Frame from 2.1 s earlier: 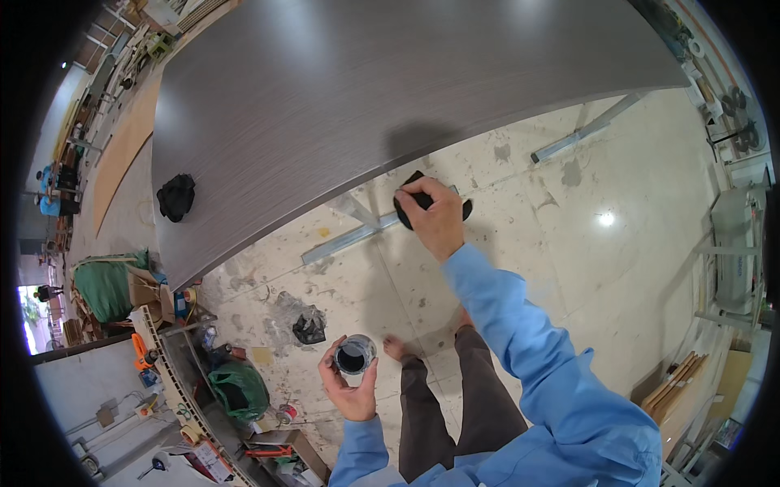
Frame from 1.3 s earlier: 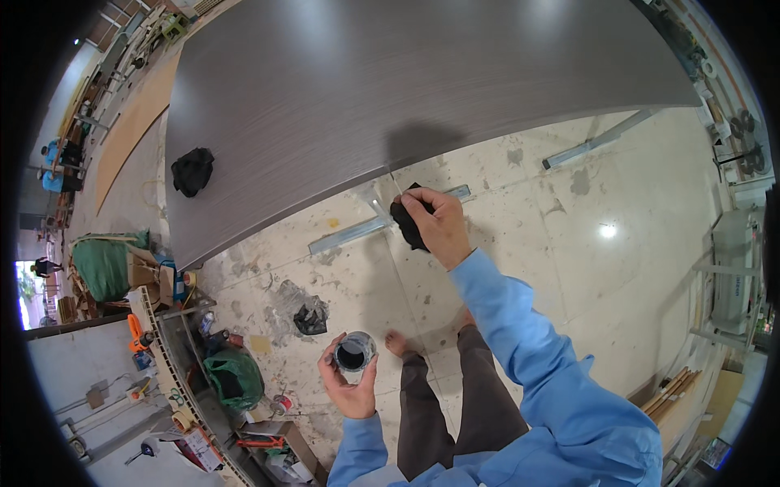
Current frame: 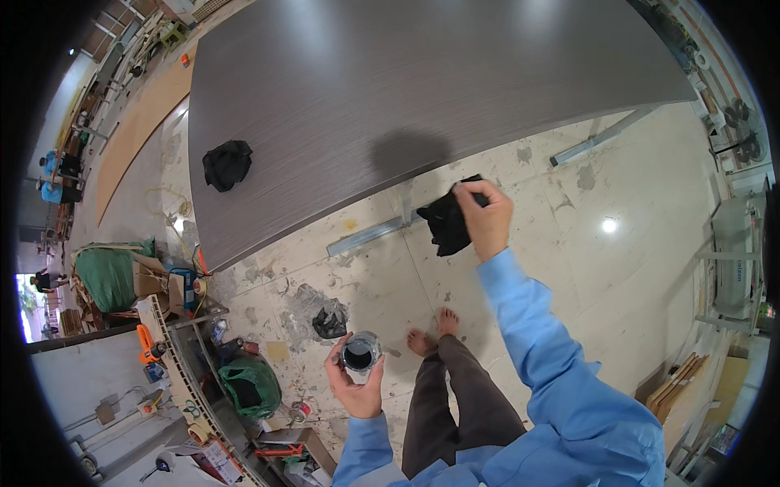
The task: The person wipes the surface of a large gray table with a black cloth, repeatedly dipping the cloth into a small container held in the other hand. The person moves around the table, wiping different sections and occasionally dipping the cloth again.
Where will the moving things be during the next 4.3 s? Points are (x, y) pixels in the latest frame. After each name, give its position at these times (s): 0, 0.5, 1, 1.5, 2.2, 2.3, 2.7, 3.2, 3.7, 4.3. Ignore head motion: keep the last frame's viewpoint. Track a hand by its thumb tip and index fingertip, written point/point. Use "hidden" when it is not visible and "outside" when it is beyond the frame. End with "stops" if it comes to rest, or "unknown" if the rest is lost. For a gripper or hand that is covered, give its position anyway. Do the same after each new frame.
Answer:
small clear cup of dark liquid: (360, 353) (367, 348) (357, 348) (332, 353) (322, 360) (323, 361) (323, 364) (315, 366) (308, 369) (302, 370)
black cloth: (448, 220) (430, 227) (422, 230) (424, 226) (442, 215) (438, 218) (404, 227) (453, 212) (391, 237) (414, 241)
thin white swab brush: hidden hidden hidden (451, 170) (450, 175) (439, 188) (391, 204) (403, 195) (414, 186) (429, 182)
left hand: (382, 360)/(342, 344) (390, 354)/(349, 339) (382, 352)/(338, 339) (355, 360)/(315, 343) (343, 368)/(306, 350) stops
right hand: (458, 188)/(461, 188) (434, 199)/(429, 202) (430, 199)/(421, 206) (452, 189)/(446, 190) (456, 200)/(459, 196) (451, 202)/(453, 199) (410, 214)/(411, 212) (462, 187)/(464, 186) (419, 206)/(416, 205) (423, 208)/(417, 211)

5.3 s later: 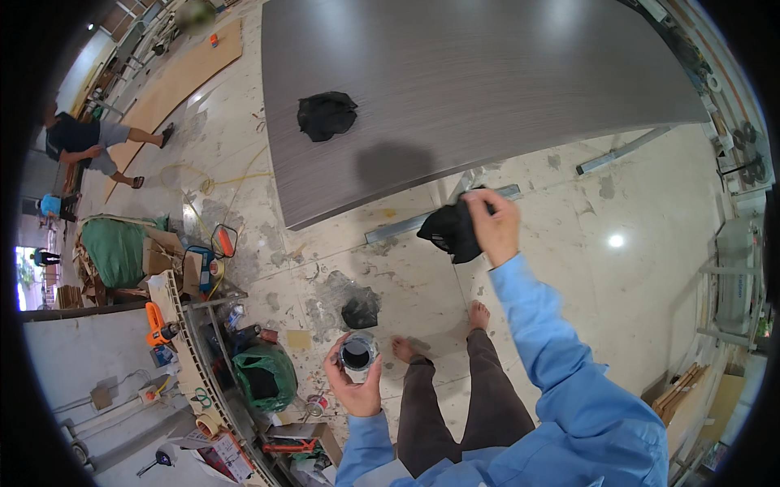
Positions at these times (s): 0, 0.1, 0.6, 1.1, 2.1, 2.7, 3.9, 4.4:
small clear cup of dark liquid: (357, 353) (353, 353) (345, 346) (341, 318) (326, 306) (312, 308) (324, 340) (312, 344)
black cloth: (452, 229) (463, 220) (442, 231) (453, 256) (353, 308) (385, 310) (437, 230) (406, 234)
thin white swab brush: (487, 172) (484, 173) (464, 209) (438, 254) (343, 305) (381, 298) (469, 186) (421, 196)
left hand: (380, 359)/(341, 343) (377, 361)/(338, 345) (363, 350)/(331, 335) (360, 325)/(329, 304) (341, 316)/(314, 289) (329, 321)/(301, 291) (342, 353)/(314, 325) (329, 356)/(302, 330)
right hand: (470, 197)/(467, 198) (488, 191)/(485, 192) (451, 198)/(453, 199) (448, 265)/(446, 252) (353, 314)/(355, 308) (400, 305)/(400, 300) (465, 199)/(467, 197) (417, 213)/(418, 209)

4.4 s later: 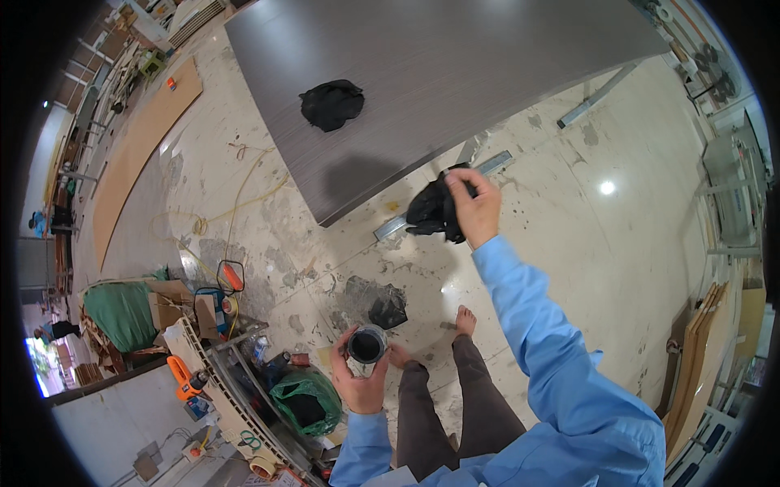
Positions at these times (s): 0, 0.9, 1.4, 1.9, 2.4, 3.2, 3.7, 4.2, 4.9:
small clear cup of dark liquid: (366, 346) (340, 366) (334, 371) (336, 371) (338, 370) (344, 362) (362, 348) (374, 341) (344, 359)
black cloth: (435, 207) (363, 245) (356, 261) (358, 263) (363, 261) (449, 204) (508, 172) (535, 118) (437, 220)
thin white swab brush: (441, 167) (346, 235) (347, 220) (346, 230) (346, 232) (469, 154) (523, 123) (534, 75) hidden
left hand: (386, 353)/(352, 333) (358, 370)/(322, 358) (353, 376)/(317, 363) (354, 375)/(318, 362) (357, 374)/(321, 361) (364, 367)/(328, 350) (386, 353)/(349, 333) (397, 347)/(360, 326) (370, 364)/(330, 346)
right hand: (442, 184)/(441, 181) (360, 244)/(362, 239) (358, 240)/(362, 235) (355, 244)/(359, 240) (358, 245)/(362, 240) (466, 170)/(469, 169) (525, 139)/(526, 140) (541, 90)/(541, 88) (478, 165)/(475, 159)

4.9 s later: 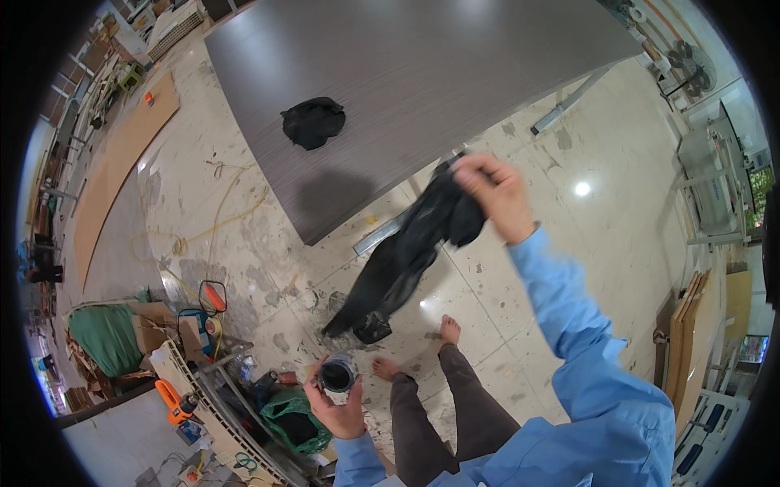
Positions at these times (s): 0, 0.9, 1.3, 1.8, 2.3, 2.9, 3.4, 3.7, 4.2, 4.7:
small clear cup of dark liquid: (336, 375) (322, 396) (319, 397) (323, 389) (316, 407) (346, 384) (360, 375) stops
black cloth: (420, 234) (303, 277) (438, 223) (460, 162) (268, 308) (491, 178) (473, 186) (476, 189) (472, 189) (418, 216)
thin white swab brush: hidden (277, 275) (353, 206) (459, 124) (251, 295) (493, 137) (487, 134) (488, 134) (446, 162) (397, 197)
left hand: (362, 378)/(321, 363) (345, 398)/(306, 386) (342, 400)/(304, 388) (343, 392)/(308, 382) (339, 410)/(301, 399) (370, 389)/(332, 373) (383, 380)/(346, 362) (381, 381)/(344, 363) (377, 382)/(340, 365) (377, 383)/(338, 368)
right hand: (459, 178)/(455, 172) (308, 272)/(304, 266) (479, 181)/(478, 175) (462, 141)/(462, 136) (274, 294)/(271, 288) (499, 154)/(499, 153) (491, 153)/(490, 153) (487, 154)/(487, 154) (479, 162)/(478, 162) (420, 203)/(418, 202)

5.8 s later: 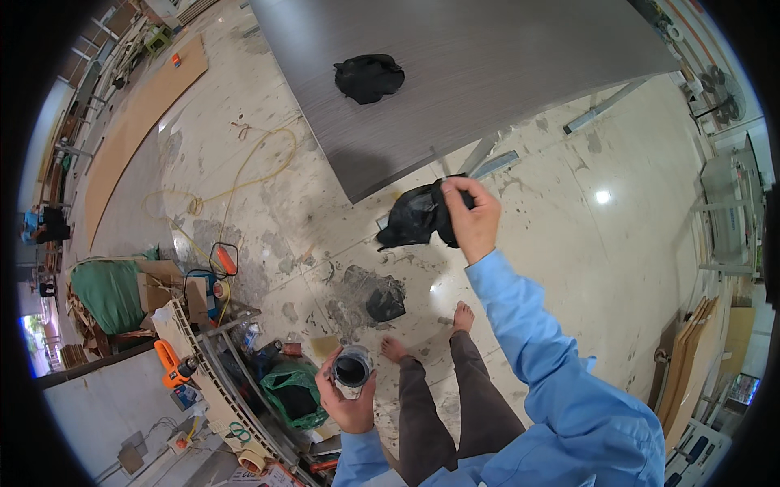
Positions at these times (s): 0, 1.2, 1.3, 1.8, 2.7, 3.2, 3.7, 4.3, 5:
small clear cup of dark liquid: (352, 368) (347, 375) (346, 376) (351, 374) (354, 372) (355, 367) (370, 349) (410, 320) (435, 306)
black cloth: (420, 215) (375, 250) (382, 248) (400, 233) (396, 233) (433, 212) (519, 168) (552, 151) (540, 164)
thin white swab brush: (439, 164) (365, 214) (362, 212) (376, 209) (378, 202) (446, 167) (531, 126) hidden hidden
left hand: (375, 374)/(335, 357) (369, 379)/(330, 363) (370, 379)/(330, 363) (373, 378)/(333, 363) (375, 378)/(336, 360) (377, 373)/(339, 354) (394, 356)/(358, 334) (434, 330)/(396, 304) (459, 317)/(418, 292)
right hand: (439, 191)/(439, 188) (386, 224)/(388, 219) (384, 224)/(388, 219) (397, 219)/(399, 215) (392, 218)/(394, 213) (449, 182)/(451, 178) (533, 142)/(533, 141) (574, 123)/(572, 123) (536, 149)/(536, 148)

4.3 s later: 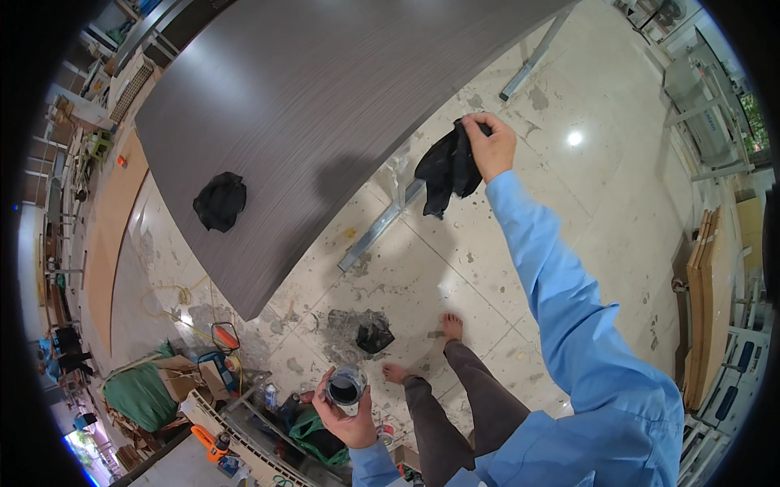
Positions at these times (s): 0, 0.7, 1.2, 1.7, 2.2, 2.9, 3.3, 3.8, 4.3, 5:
small clear cup of dark liquid: (345, 388) (351, 381) (263, 441) (163, 416) (88, 326) (83, 235) (87, 222) (86, 245) (85, 259) (86, 252)
black cloth: (447, 167) (430, 195) (361, 370) (168, 379) (77, 309) (113, 208) (85, 267) (55, 273) (67, 261) (64, 275)
thin white swab brush: hidden hidden (335, 359) (141, 354) (67, 294) (77, 262) (85, 241) (59, 263) hidden hidden
left hand: (371, 389)/(327, 379) (378, 384)/(331, 373) (281, 442)/(252, 437) (173, 420)/(152, 406) (95, 337)/(83, 315) (87, 250)/(81, 223) (89, 238)/(87, 202) (90, 261)/(82, 225) (91, 271)/(80, 242) (92, 265)/(80, 233)
right hand: (463, 122)/(463, 122) (419, 181)/(420, 177) (351, 363)/(351, 356) (148, 358)/(150, 354) (71, 296)/(73, 299) (110, 185)/(115, 185) (85, 258)/(85, 253) (60, 281)/(57, 279) (71, 282)/(71, 274) (63, 277)/(62, 276)

